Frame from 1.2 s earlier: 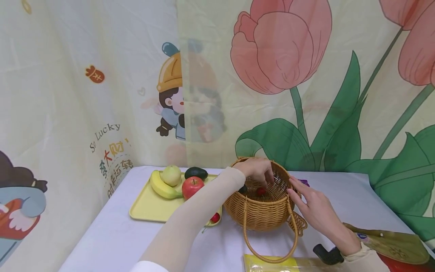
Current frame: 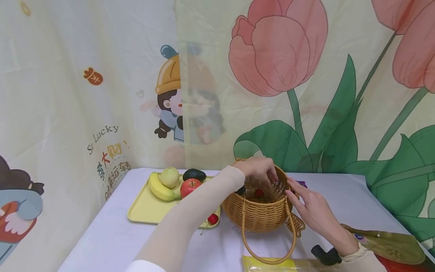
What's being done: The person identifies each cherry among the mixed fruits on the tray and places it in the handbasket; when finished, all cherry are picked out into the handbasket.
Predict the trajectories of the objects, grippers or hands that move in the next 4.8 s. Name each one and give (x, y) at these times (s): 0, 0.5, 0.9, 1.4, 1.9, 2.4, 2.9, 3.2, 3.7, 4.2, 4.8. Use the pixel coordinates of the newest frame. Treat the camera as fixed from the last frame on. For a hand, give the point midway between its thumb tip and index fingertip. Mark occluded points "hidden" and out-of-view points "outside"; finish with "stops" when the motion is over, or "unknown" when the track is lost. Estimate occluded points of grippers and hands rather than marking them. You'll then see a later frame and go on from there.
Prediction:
red cherry: hidden (190, 219) (190, 219) (190, 219) (190, 219) (190, 219) (190, 219) (189, 219) (187, 217) (180, 201) (191, 163)
left hand: (274, 185) (257, 171) (235, 172) (194, 188) (184, 209) (189, 220) (189, 220) (189, 220) (187, 219) (180, 203) (190, 166)

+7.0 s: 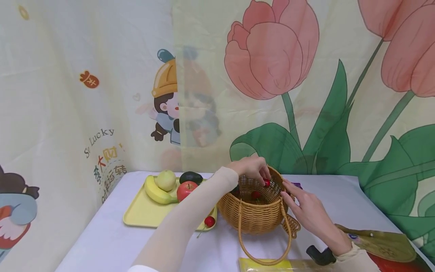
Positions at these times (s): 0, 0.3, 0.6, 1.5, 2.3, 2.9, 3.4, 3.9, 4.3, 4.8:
red cherry: (266, 183) (267, 186) (266, 186) (261, 202) stops
left hand: (267, 183) (267, 186) (267, 187) (267, 186) (263, 172) (225, 165) (200, 184) (199, 216) (209, 221) (212, 226)

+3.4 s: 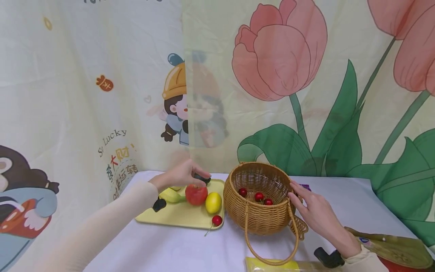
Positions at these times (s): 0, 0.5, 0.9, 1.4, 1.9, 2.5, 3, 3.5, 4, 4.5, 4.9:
red cherry: (217, 221) (217, 221) (217, 221) (214, 221) (210, 222) (210, 222) (210, 220) (207, 208) (199, 176) (222, 168) (245, 166)
left hand: (207, 183) (206, 214) (216, 220) (219, 225) (215, 225) (214, 225) (214, 224) (209, 211) (202, 179) (223, 171) (247, 170)

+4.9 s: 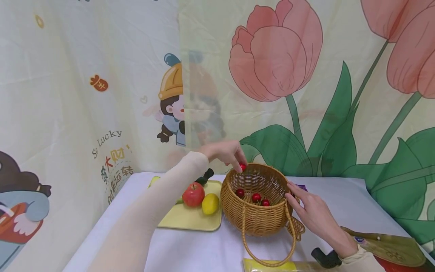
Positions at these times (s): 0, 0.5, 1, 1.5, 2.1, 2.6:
red cherry: (242, 167) (261, 172) (269, 185) (270, 189) (267, 198) (267, 198)
left hand: (244, 171) (264, 175) (272, 186) (273, 191) stops

